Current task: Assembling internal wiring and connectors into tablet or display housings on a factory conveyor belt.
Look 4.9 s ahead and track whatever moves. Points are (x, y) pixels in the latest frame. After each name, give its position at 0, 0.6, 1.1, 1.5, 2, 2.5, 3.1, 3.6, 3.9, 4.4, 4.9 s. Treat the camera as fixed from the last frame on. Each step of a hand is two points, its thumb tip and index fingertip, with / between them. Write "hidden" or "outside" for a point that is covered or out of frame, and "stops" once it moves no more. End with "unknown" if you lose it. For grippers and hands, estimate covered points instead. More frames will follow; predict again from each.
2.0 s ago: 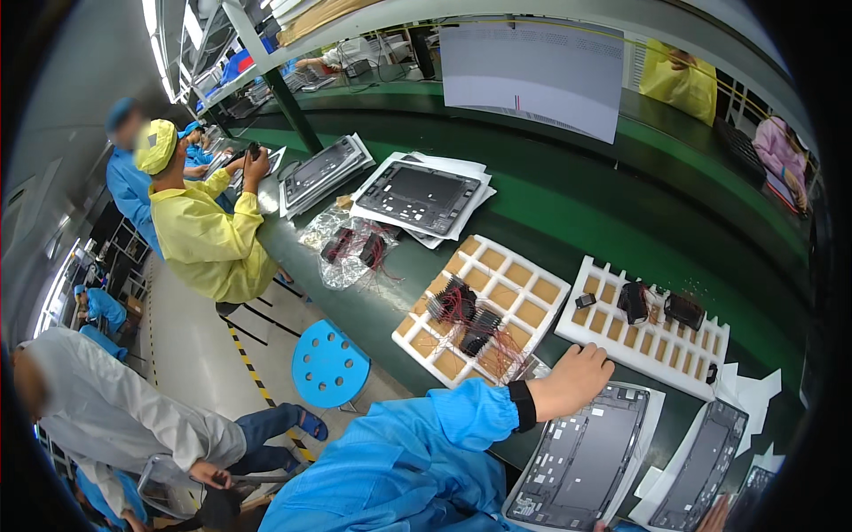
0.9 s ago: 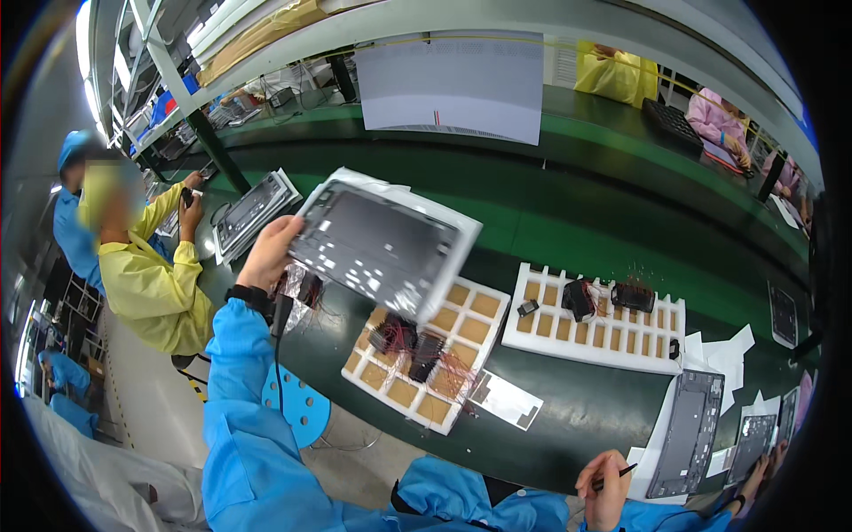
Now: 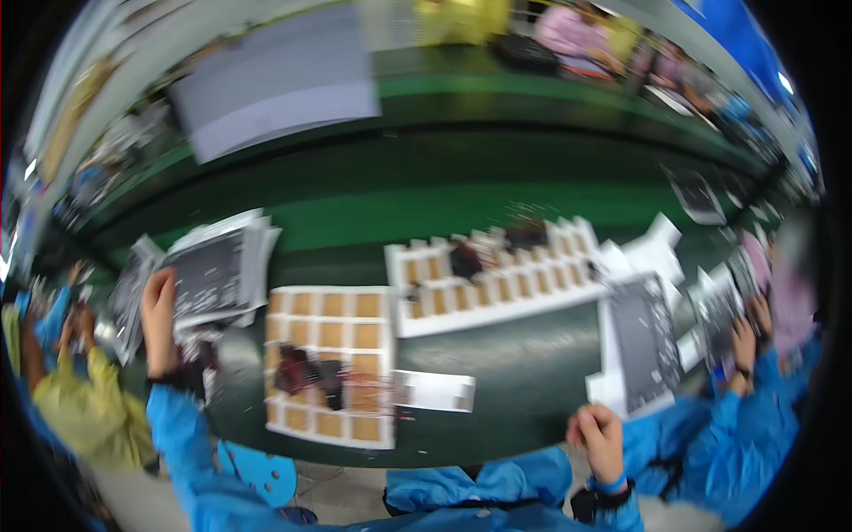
gray tablet housing on white foam sheet: (644, 340) (644, 340) (644, 340) (634, 343) (624, 364) (543, 399) (563, 499) (477, 422) (489, 418) (496, 414) (496, 414)
black tweezers: (609, 410) (623, 405) (655, 397) (663, 399) (651, 430) (607, 439) (596, 473) (514, 289) (470, 289) (488, 275) (524, 355)
small black wired speaker: hidden hidden hidden hidden hidden hidden hidden hidden hidden (479, 256) (498, 352)
left hand: (173, 285)/(177, 280) (525, 337)/(524, 322) (604, 345)/(577, 341) (601, 336)/(586, 342) (616, 333)/(591, 310) (496, 383)/(501, 369) (538, 495)/(543, 456) (426, 431)/(432, 415) (444, 431)/(447, 417) (445, 426)/(425, 423) (461, 401)/(458, 383)
right hand: (579, 414)/(569, 423) (613, 395)/(615, 391) (649, 389)/(661, 387) (656, 388)/(666, 385) (648, 421)/(647, 406) (585, 443)/(583, 416) (592, 468)/(577, 460) (509, 289)/(504, 278) (479, 274)/(469, 266) (486, 276)/(482, 263) (515, 363)/(510, 352)

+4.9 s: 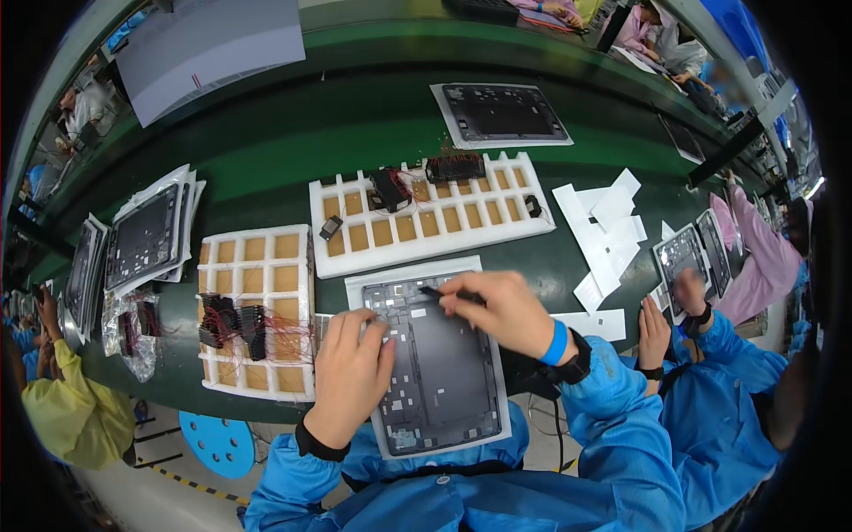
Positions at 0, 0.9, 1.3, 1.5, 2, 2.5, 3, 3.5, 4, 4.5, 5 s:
black tweezers: (459, 297) (436, 323) (427, 333) (422, 317) (417, 329) (468, 331) (486, 400) (475, 285) (457, 283) (457, 294) (463, 319)
small black wired speaker: (430, 293) (402, 289) (392, 289) (395, 291) (392, 288) (399, 290) (399, 290) (403, 291) hidden hidden hidden
small black wired speaker: hidden hidden hidden hidden (243, 320) (388, 344) (450, 364) (452, 271) (437, 266) (434, 277) (435, 307)
left hand: (394, 349)/(389, 328) (399, 346)/(394, 300) (392, 345)/(390, 309) (286, 331)/(286, 311) (238, 311)/(241, 299) (381, 360)/(368, 325) (441, 353)/(433, 353) (393, 312)/(397, 290) (391, 299)/(392, 286) (384, 293)/(384, 282) (392, 302)/(410, 287)
right hand: (449, 305)/(444, 293) (422, 307)/(412, 292) (426, 318)/(411, 288) (428, 300)/(413, 289) (424, 320)/(403, 288) (440, 330)/(425, 307) (470, 385)/(460, 359) (474, 285)/(469, 272) (456, 276)/(454, 262) (453, 285)/(452, 273) (450, 311)/(445, 298)

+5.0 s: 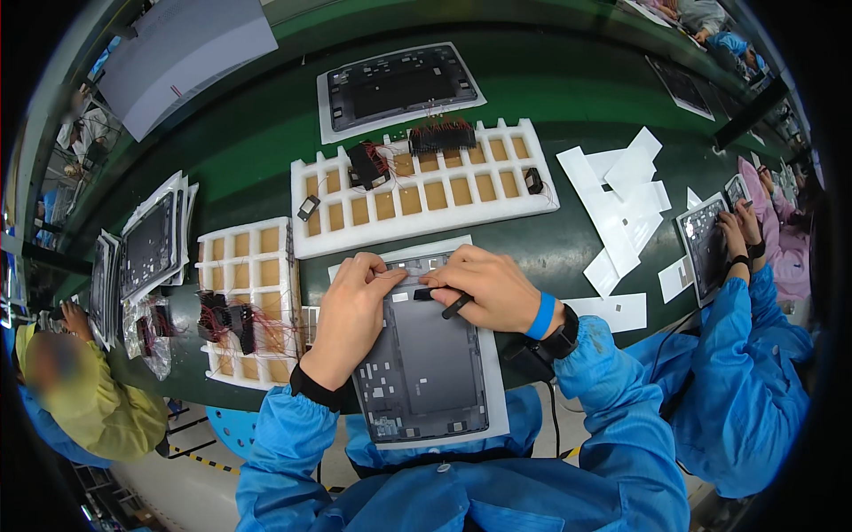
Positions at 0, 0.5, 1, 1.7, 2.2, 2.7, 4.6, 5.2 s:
gray tablet housing on white foam sheet: (418, 350) (415, 350) (417, 350) (425, 354) (425, 349) (426, 350) (437, 51) (455, 61)
black tweezers: (455, 306) (444, 297) (434, 299) (446, 285) (450, 283) (457, 296) (611, 361) (608, 369)
small black wired speaker: (423, 294) (423, 266) (424, 265) (428, 259) (431, 258) (432, 253) hidden hidden
left hand: (379, 290)/(396, 273) (383, 304)/(397, 293) (385, 307)/(410, 276) (390, 305)/(414, 263) (395, 307)/(415, 263) (426, 307)/(419, 261) (341, 62)/(351, 69) (380, 79)/(384, 83)
right hand: (440, 298)/(434, 284) (457, 272)/(441, 261) (454, 274)/(442, 260) (456, 269)/(440, 257) (462, 266)/(450, 256) (458, 283)/(449, 257) (594, 341)/(590, 348) (580, 356)/(583, 365)

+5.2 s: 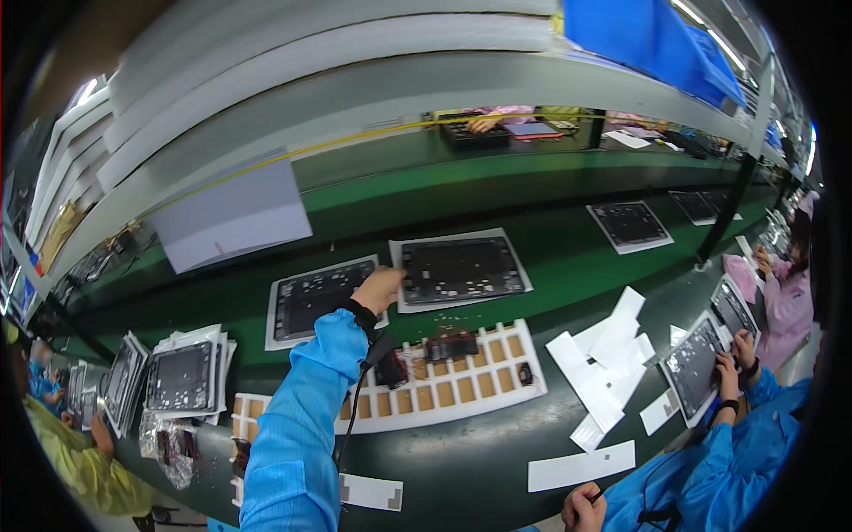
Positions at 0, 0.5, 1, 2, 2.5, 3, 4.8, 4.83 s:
gray tablet housing on white foam sheet: (461, 269) (359, 319) stops
gray tablet housing on white foam sheet: (324, 299) (317, 301) (277, 316) (459, 491) stops
black tweezers: (595, 499) (559, 488) (539, 479) (504, 462) outside (486, 487) (514, 495) (514, 500)
small black wired speaker: (340, 395) (340, 395) (340, 395) (347, 386) (389, 480) (443, 481) hidden hidden
left hand: (398, 272)/(401, 275) (274, 322)/(264, 322) (228, 345)/(217, 336) (343, 385)/(332, 376) (390, 471)/(389, 467) (401, 512)/(390, 490) (270, 458)/(269, 443) (247, 449)/(247, 433)
right hand: (569, 494)/(572, 500) (534, 489)/(538, 495) (415, 493)/(410, 479) (484, 477)/(486, 455) (469, 511)/(454, 504) (466, 483)/(463, 476) (505, 477)/(481, 465) (502, 484)/(478, 474)

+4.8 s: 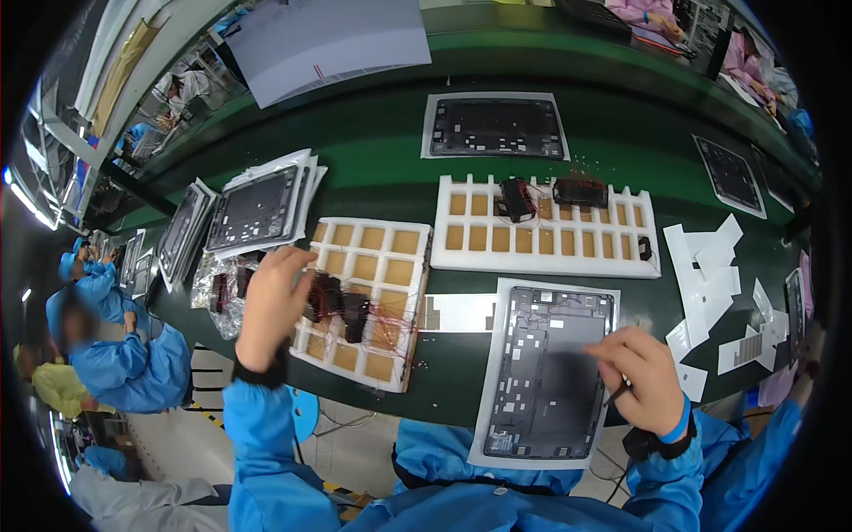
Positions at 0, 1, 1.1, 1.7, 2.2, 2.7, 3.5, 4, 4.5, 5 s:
gray tablet housing on white foam sheet: (497, 128) (497, 128) (497, 128) (497, 128) (497, 128) (497, 128) (497, 128) (497, 128) (497, 128) (403, 122)
gray tablet housing on white foam sheet: (550, 372) (550, 372) (550, 380) (550, 378) (550, 379) (555, 376) (520, 363) (511, 101) (554, 117) (519, 116)
black tweezers: (618, 391) (615, 333) (614, 326) (579, 335) (566, 345) (632, 440) (633, 419) (625, 420) (639, 444) (610, 423)
small black wired speaker: hidden (575, 355) (601, 300) (578, 300) (577, 298) hidden hidden hidden hidden hidden
left hand: (319, 285)/(323, 265) (553, 367)/(560, 340) (558, 351)/(568, 317) (548, 338)/(564, 305) (540, 343)/(561, 320) (523, 309)/(534, 287) (460, 273)/(459, 278) (407, 106)/(412, 111) (483, 120)/(478, 123) (349, 148)/(344, 148)
right hand: (608, 368)/(593, 347) (599, 364)/(593, 349) (616, 322)/(614, 314) (601, 318)/(599, 308) (588, 329)/(586, 305) (620, 433)/(625, 427) (614, 405)/(597, 409) (611, 400)/(596, 411) (626, 419)/(615, 432) (599, 404)/(589, 419)

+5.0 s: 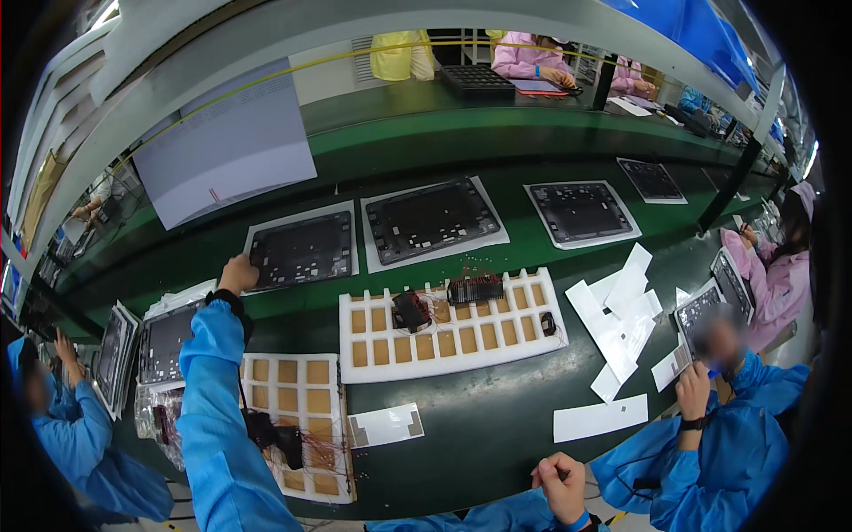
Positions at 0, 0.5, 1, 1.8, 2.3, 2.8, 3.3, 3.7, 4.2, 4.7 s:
gray tablet housing on white foam sheet: (301, 250) (291, 250) (261, 257) (179, 340) (164, 348) (164, 348) (164, 348) hidden hidden hidden
gray tablet housing on white foam sheet: (431, 221) (431, 221) (431, 221) (431, 221) (431, 221) (377, 226) (295, 244) (180, 329) (184, 359) (184, 359)
gray tablet housing on white foam sheet: (580, 211) (580, 211) (580, 211) (580, 211) (580, 211) (580, 211) (580, 211) (580, 211) (580, 211) (527, 224)
black tweezers: (560, 472) (567, 478) (568, 470) (523, 479) (531, 474) (569, 479) (558, 481) (538, 486) (515, 490) (556, 494)
left hand: (258, 266)/(254, 266) (251, 270)/(239, 266) (243, 264)/(228, 261) (137, 358)/(136, 358) (259, 267)/(254, 271) (316, 244)/(312, 241) (220, 249)/(217, 246) (135, 338)/(137, 333) (167, 309)/(169, 303) (464, 239)/(448, 241)
right hand: (544, 461)/(539, 474) (546, 466)/(539, 480) (543, 460)/(540, 474) (499, 469)/(497, 482) (510, 466)/(506, 478) (555, 469)/(548, 481) (539, 470)/(534, 483) (515, 477)/(511, 488) (489, 483)/(486, 492) (538, 485)/(530, 493)

